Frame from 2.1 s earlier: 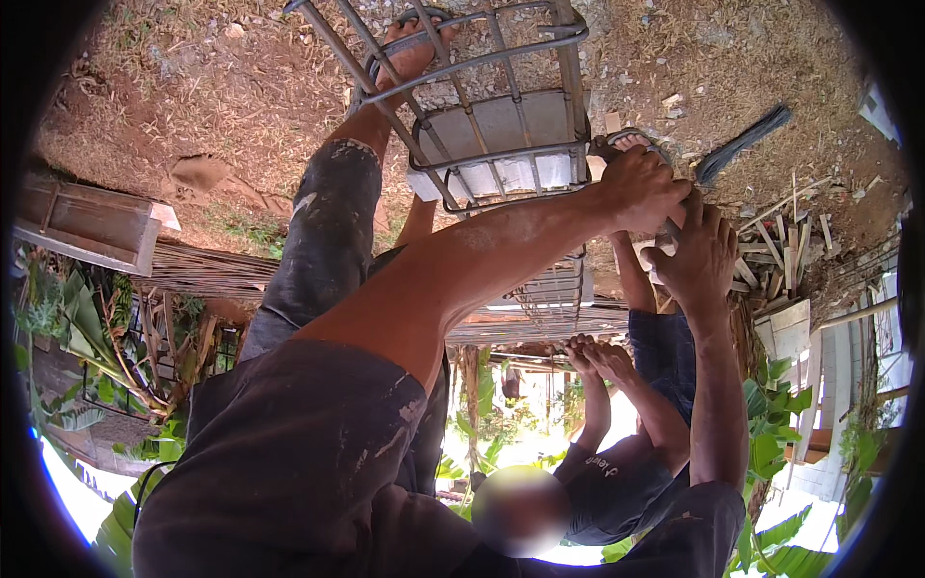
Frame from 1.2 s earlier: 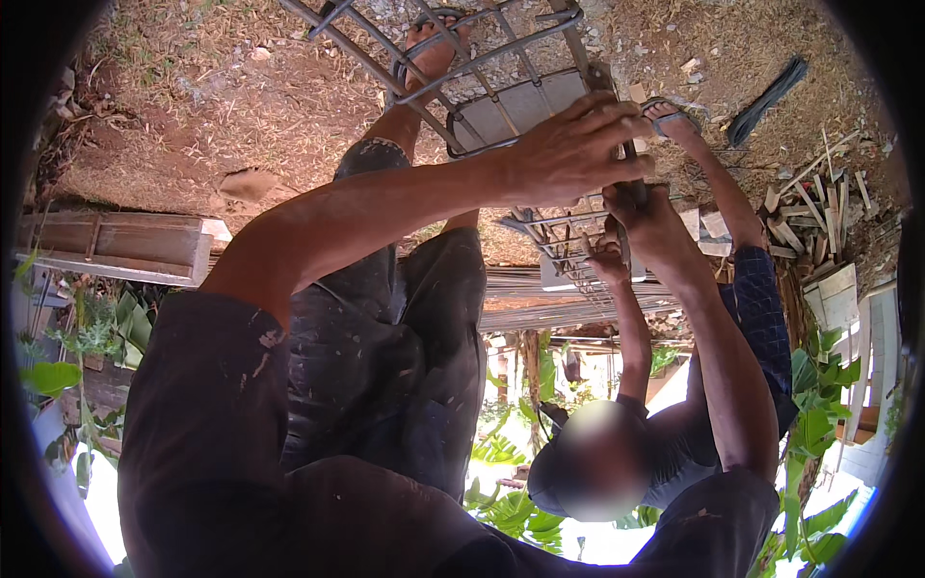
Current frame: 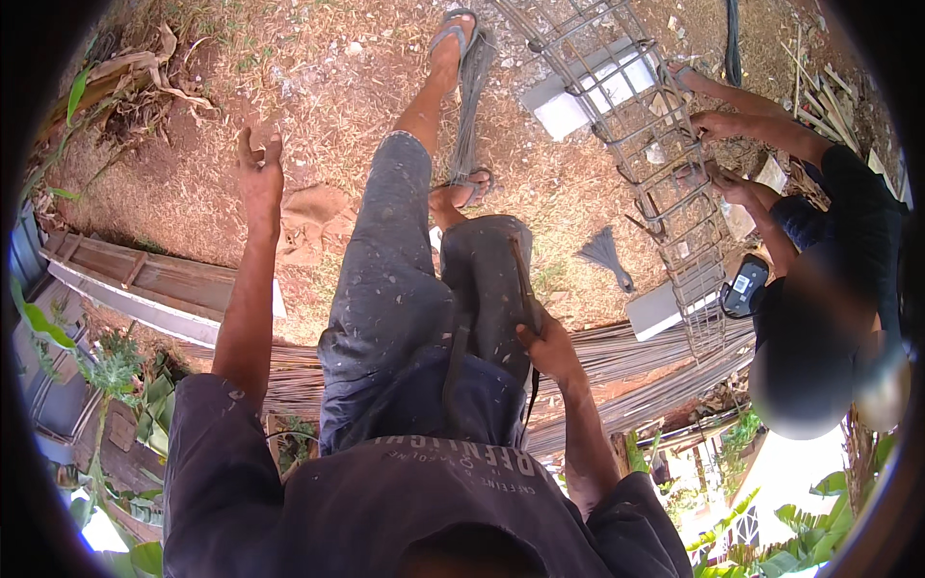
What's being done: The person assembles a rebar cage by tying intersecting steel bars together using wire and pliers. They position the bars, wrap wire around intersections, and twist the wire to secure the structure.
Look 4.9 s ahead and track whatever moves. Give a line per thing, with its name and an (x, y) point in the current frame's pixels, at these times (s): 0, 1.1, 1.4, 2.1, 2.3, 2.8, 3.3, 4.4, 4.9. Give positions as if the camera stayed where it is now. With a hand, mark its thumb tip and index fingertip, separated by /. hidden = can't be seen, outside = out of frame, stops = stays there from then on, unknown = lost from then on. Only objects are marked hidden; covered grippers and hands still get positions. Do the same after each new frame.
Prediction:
metal tying pliers: (526, 301) (366, 213) (395, 180) (403, 178) (409, 178) (417, 160) (463, 145) (431, 149) (330, 158)
long looped bundle of tie wire: (470, 108) (470, 108) (470, 108) (470, 108) (470, 108) (470, 108) (478, 90) (428, 92) (405, 114)
single strand of tie wire: hidden hidden hidden (492, 50) (490, 53) (486, 59) (450, 73) (365, 91) (274, 125)
left hand: (279, 137)/(245, 129) (375, 173)/(373, 177) (405, 149)/(406, 152) (413, 152)/(409, 152) (420, 152)/(415, 153) (427, 150)/(424, 149) (480, 133)/(486, 114) (443, 141)/(447, 120) (327, 159)/(330, 155)
right hand: (520, 326)/(523, 307) (441, 151)/(442, 151) (502, 34)/(504, 34) (504, 43)/(507, 38) (505, 44)/(506, 38) (501, 49)/(507, 48) (459, 69)/(466, 79) unknown

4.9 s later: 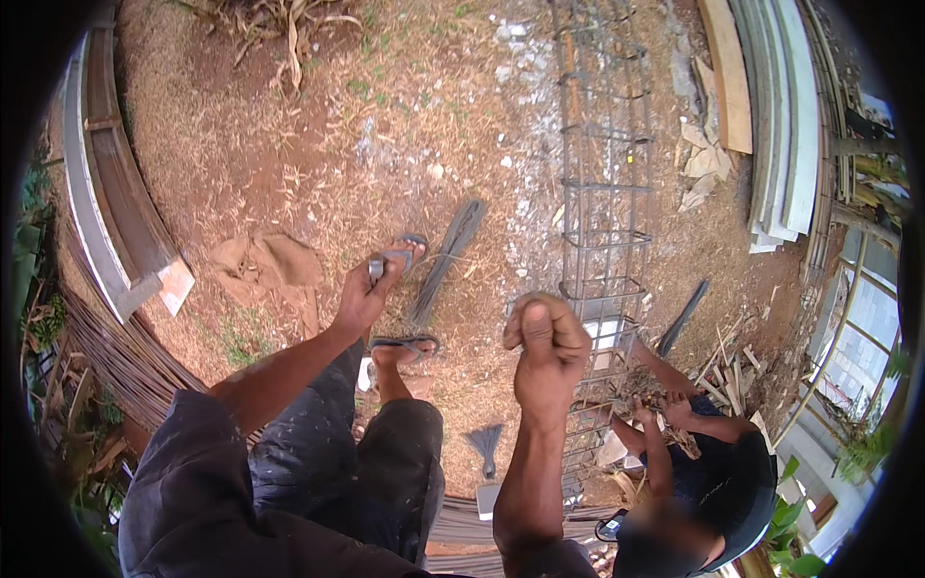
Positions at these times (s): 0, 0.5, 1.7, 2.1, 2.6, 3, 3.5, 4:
metal tying pliers: (384, 263) (444, 539) hidden hidden hidden hidden hidden hidden
single strand of tie wire: (484, 275) (426, 464) outside hidden (110, 482) (63, 417) (73, 208) (114, 126)
left hand: (397, 271)/(396, 266) outside unknown
right hand: (535, 302)/(518, 303) (424, 472)/(414, 472) (330, 571)/(331, 577) (334, 541)/(333, 535) (249, 542)/(248, 528) (211, 529)/(210, 513) (191, 429)/(205, 419) (185, 373)/(199, 374)

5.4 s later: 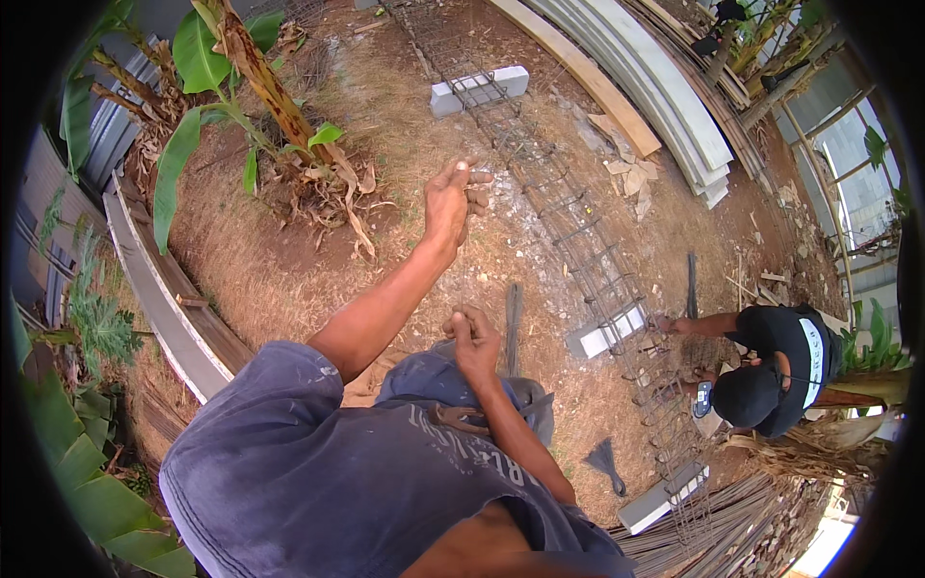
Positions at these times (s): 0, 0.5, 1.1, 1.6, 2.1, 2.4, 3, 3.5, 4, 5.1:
single strand of tie wire: (465, 246) (505, 247) (425, 221) (398, 203) (393, 210) (347, 234) (340, 214) (362, 194) (305, 237) (251, 267)
left hand: (466, 164)/(475, 160) (485, 174)/(497, 168) (397, 100)/(402, 89) (288, 73)/(305, 65) (301, 95)/(305, 100) (269, 144)/(265, 138) (243, 77)/(249, 72) (277, 37)/(290, 31) (216, 117)/(220, 103) (157, 170)/(148, 164)
right hand: (456, 315)/(452, 309) (507, 309)/(493, 311) (442, 311)/(449, 290) (450, 289)/(457, 282) (459, 294)/(463, 302) (412, 329)/(417, 332) (434, 323)/(441, 311) (440, 315)/(442, 313) (393, 328)/(398, 330) (401, 332)/(413, 331)

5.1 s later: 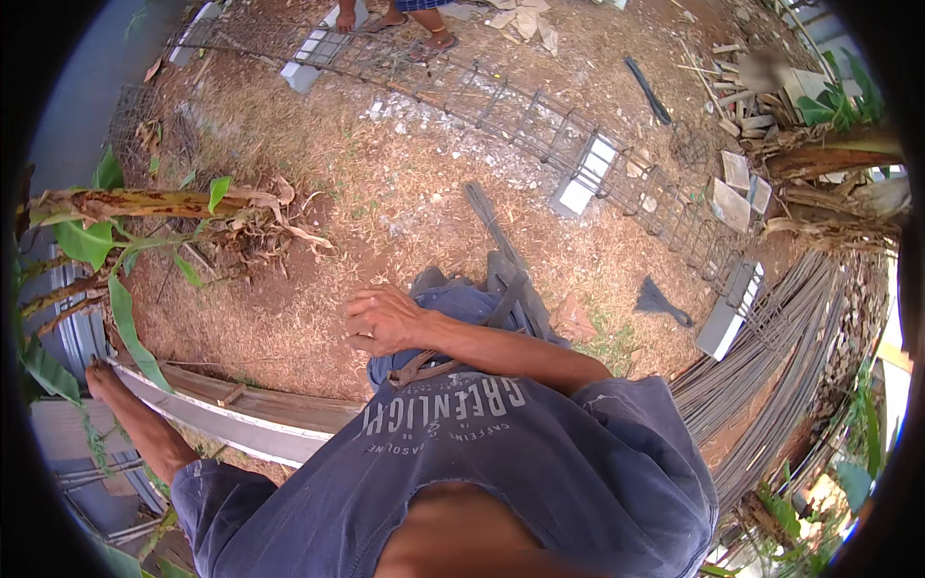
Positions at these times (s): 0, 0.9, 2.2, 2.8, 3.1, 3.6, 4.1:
metal tying pliers: (419, 370) (419, 370) (419, 370) (443, 344) (479, 256) (494, 210) (494, 224)
single strand of tie wire: (224, 361) (330, 253) (409, 300) (401, 351) (356, 306) (355, 300) (377, 310)
left hand: (121, 350)/(113, 353) (165, 338)/(149, 339) (432, 311)/(414, 305) (417, 331)/(422, 349) (369, 295)/(366, 315) (381, 306)/(375, 306) (388, 301)/(380, 303)
right hand: (354, 331)/(365, 322) (378, 276)/(378, 269) (407, 296)/(417, 304) (448, 363)/(443, 337) (477, 264)/(479, 259) (488, 222)/(505, 214) (494, 232)/(502, 224)

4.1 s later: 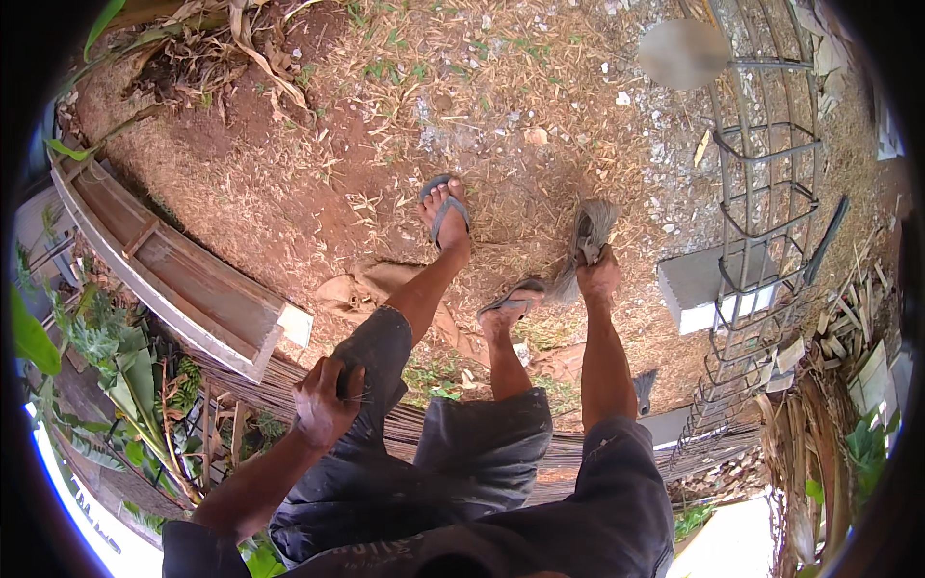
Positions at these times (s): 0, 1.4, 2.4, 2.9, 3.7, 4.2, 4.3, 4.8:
left hand: (357, 370)/(342, 371) (221, 310)/(231, 316) unknown

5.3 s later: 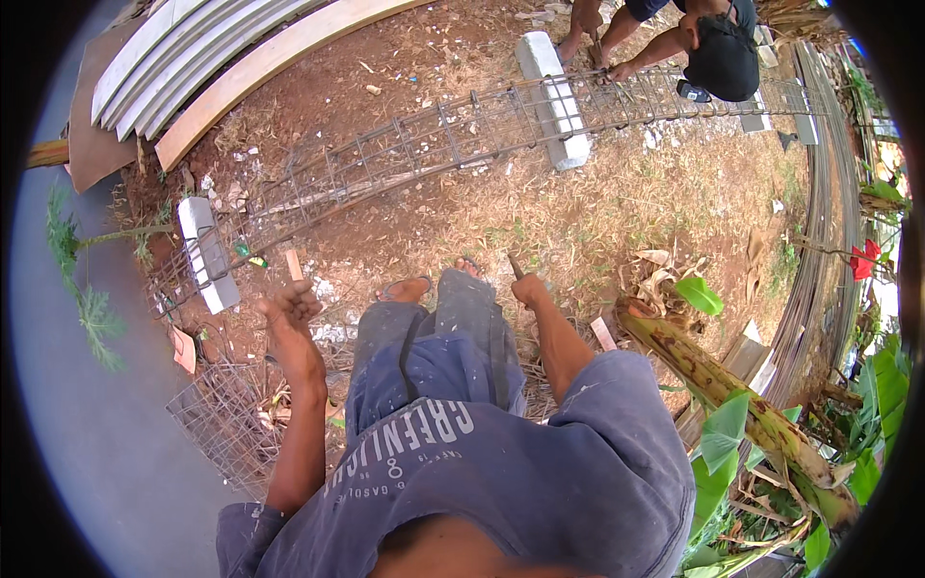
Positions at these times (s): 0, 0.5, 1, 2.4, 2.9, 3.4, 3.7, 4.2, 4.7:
metal tying pliers: (517, 270) (579, 272) (597, 297) (626, 217) stops
single strand of tie wire: hidden hidden (509, 252) (638, 204) (622, 173) (619, 179) (624, 181) (625, 171) (615, 129)
left hand: (258, 300)/(303, 285) (398, 240)/(447, 265) (505, 208)/(527, 250) (612, 179)/(602, 191) (595, 133)/(588, 129) (617, 112)/(606, 105) (623, 105)/(599, 102) (612, 105)/(604, 112) (613, 108)/(605, 112)
right hand: (514, 285)/(519, 286) (581, 288)/(584, 288) (610, 297)/(609, 303) (666, 226)/(662, 220) (620, 175)/(617, 172) (620, 181)/(618, 176) (623, 184)/(621, 181) (622, 176)/(622, 170) (618, 138)/(616, 126)

